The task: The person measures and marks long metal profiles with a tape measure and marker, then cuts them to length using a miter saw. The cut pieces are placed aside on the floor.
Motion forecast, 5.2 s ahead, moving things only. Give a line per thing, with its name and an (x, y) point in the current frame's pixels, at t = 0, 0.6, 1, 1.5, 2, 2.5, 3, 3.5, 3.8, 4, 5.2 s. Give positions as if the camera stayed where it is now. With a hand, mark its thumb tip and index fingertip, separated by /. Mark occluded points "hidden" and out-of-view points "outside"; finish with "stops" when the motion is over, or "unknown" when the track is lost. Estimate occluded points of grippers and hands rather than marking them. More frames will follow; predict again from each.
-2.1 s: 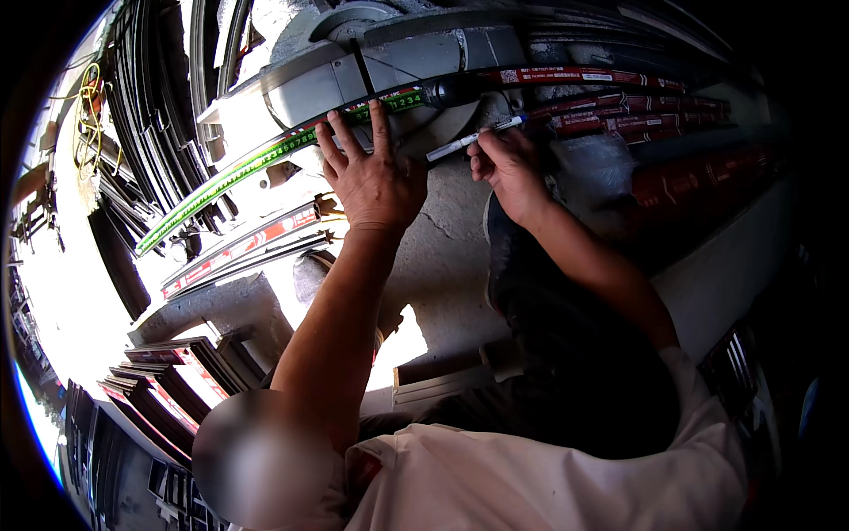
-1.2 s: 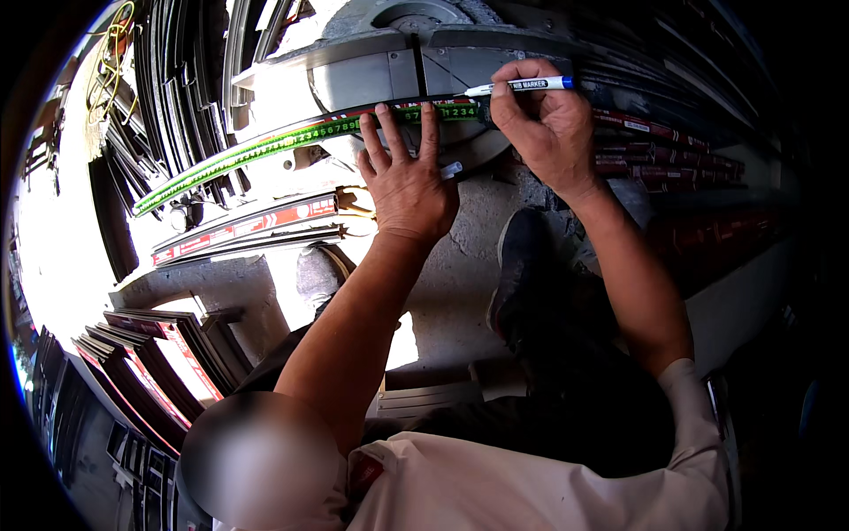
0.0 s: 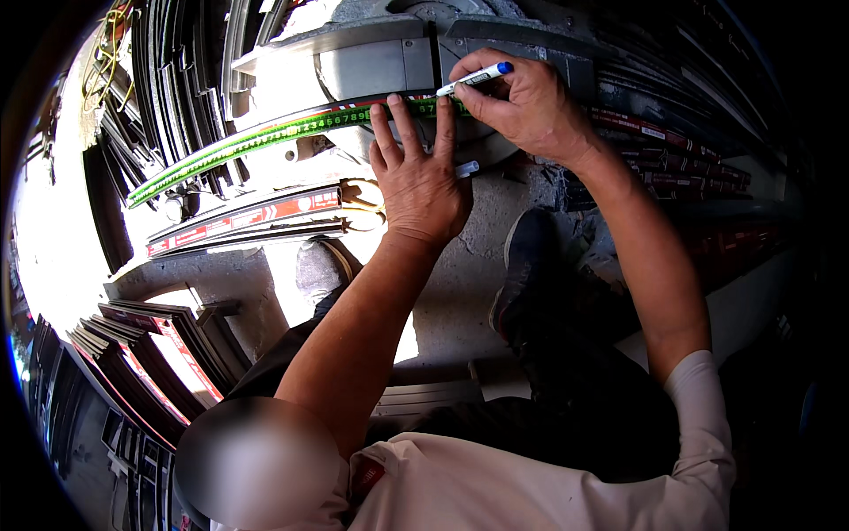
white marker with blue end: (475, 77) (474, 79) (474, 77) (474, 77) (543, 94) (523, 155) (502, 152) (540, 178) (519, 183) stops
tape measure with green blade and black case: (427, 109) (427, 109) (427, 109) (427, 109) (427, 109) (427, 109) (427, 109) (427, 109) (427, 109) (526, 109) (506, 202)
long metal profile with red film: (426, 98) (426, 98) (426, 98) (426, 98) (426, 98) (426, 98) (426, 98) (426, 98) (426, 98) (426, 98) (460, 101)
right hand: (461, 90)/(458, 79) (462, 91)/(458, 78) (462, 89)/(456, 76) (462, 88)/(455, 76) (511, 98)/(510, 87) (503, 159)/(503, 158) (477, 152)/(478, 155) (528, 170)/(523, 179) (535, 157)/(548, 152) (526, 128)/(557, 97) (499, 213)/(509, 179)

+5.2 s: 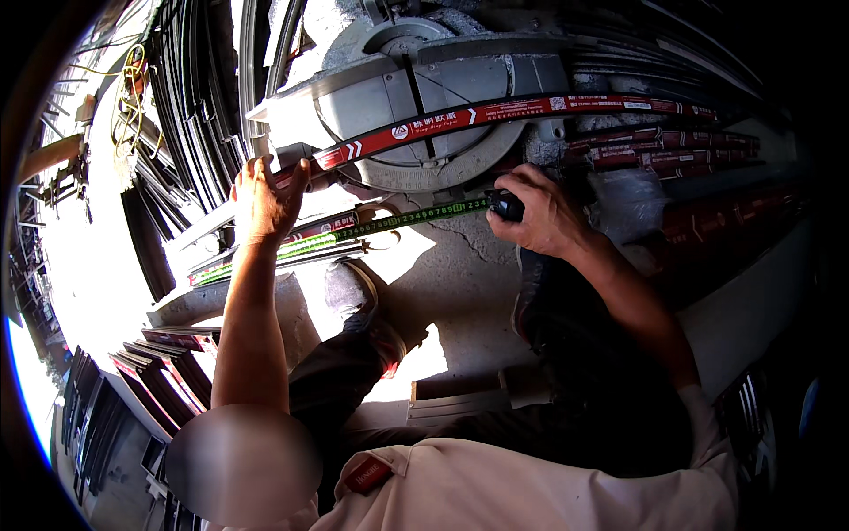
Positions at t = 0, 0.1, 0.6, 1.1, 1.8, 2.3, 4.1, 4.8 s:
tape measure with green blade and black case: (504, 206) (505, 215) (510, 214) (477, 201) stops
long metal profile with red film: (448, 121) (448, 121) (452, 122) (449, 116) (442, 84) (440, 79) (426, 79) (416, 81)
miter saw head with teal handle: hidden hidden hidden hidden hidden hidden outside (453, 57)
left hand: (306, 164)/(265, 154) (308, 174)/(266, 166) (301, 177)/(280, 189) (299, 164)/(278, 175) (294, 134)/(273, 139) (293, 128)/(272, 137) (303, 128)/(269, 140) (300, 128)/(270, 137)
right hand: (495, 216)/(501, 184) (496, 226)/(502, 195) (513, 212)/(520, 192) (598, 100)/(596, 109) (594, 68)/(596, 68) (593, 64)/(594, 63) unknown

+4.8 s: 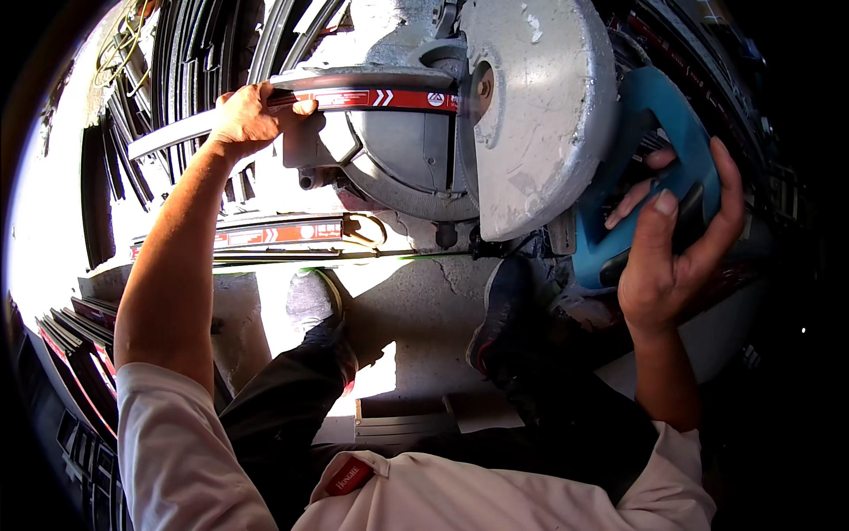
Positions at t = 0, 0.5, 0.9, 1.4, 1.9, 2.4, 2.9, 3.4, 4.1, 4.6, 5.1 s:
long metal profile with red film: (438, 101) (437, 100) (431, 102) (378, 99) (357, 98) (357, 97) (364, 96) (380, 95) (392, 94) (589, 137) (589, 137)
miter saw head with teal handle: (564, 126) (569, 124) (570, 123) (610, 101) (630, 108) (631, 116) (616, 121) (587, 127) (560, 136) (602, 51) outside
left hand: (313, 111)/(272, 110) (302, 111)/(270, 106) (305, 108)/(272, 112) (303, 111)/(270, 109) (305, 108)/(264, 112) (305, 108)/(267, 111) (300, 104)/(263, 113) (302, 107)/(269, 104) (300, 108)/(264, 108) (218, 126)/(200, 123) unknown
right hand: (661, 191)/(710, 138) (673, 183)/(716, 126) (662, 175)/(708, 124) (627, 189)/(683, 137) (625, 191)/(681, 139) (619, 199)/(684, 152) (602, 208)/(670, 170) (590, 221)/(641, 186) (565, 234)/(613, 212) unknown

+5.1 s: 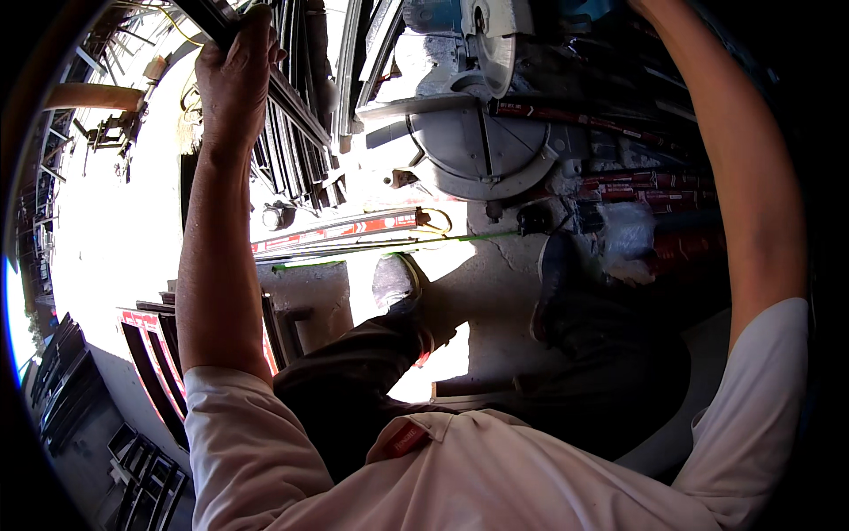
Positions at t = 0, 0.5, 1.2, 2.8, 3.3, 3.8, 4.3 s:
short metal profile with red film: (255, 66) (293, 32) (307, 24) (308, 226) (320, 228) stops
miter saw head with teal handle: (517, 24) (516, 2) (512, 3) hidden hidden outside outside
left hand: (270, 13)/(261, 46) (335, 54)/(335, 85) (350, 58)/(344, 66) (302, 232)/(305, 221) (323, 228)/(319, 215) (349, 275)/(347, 272) (319, 381)/(333, 366)

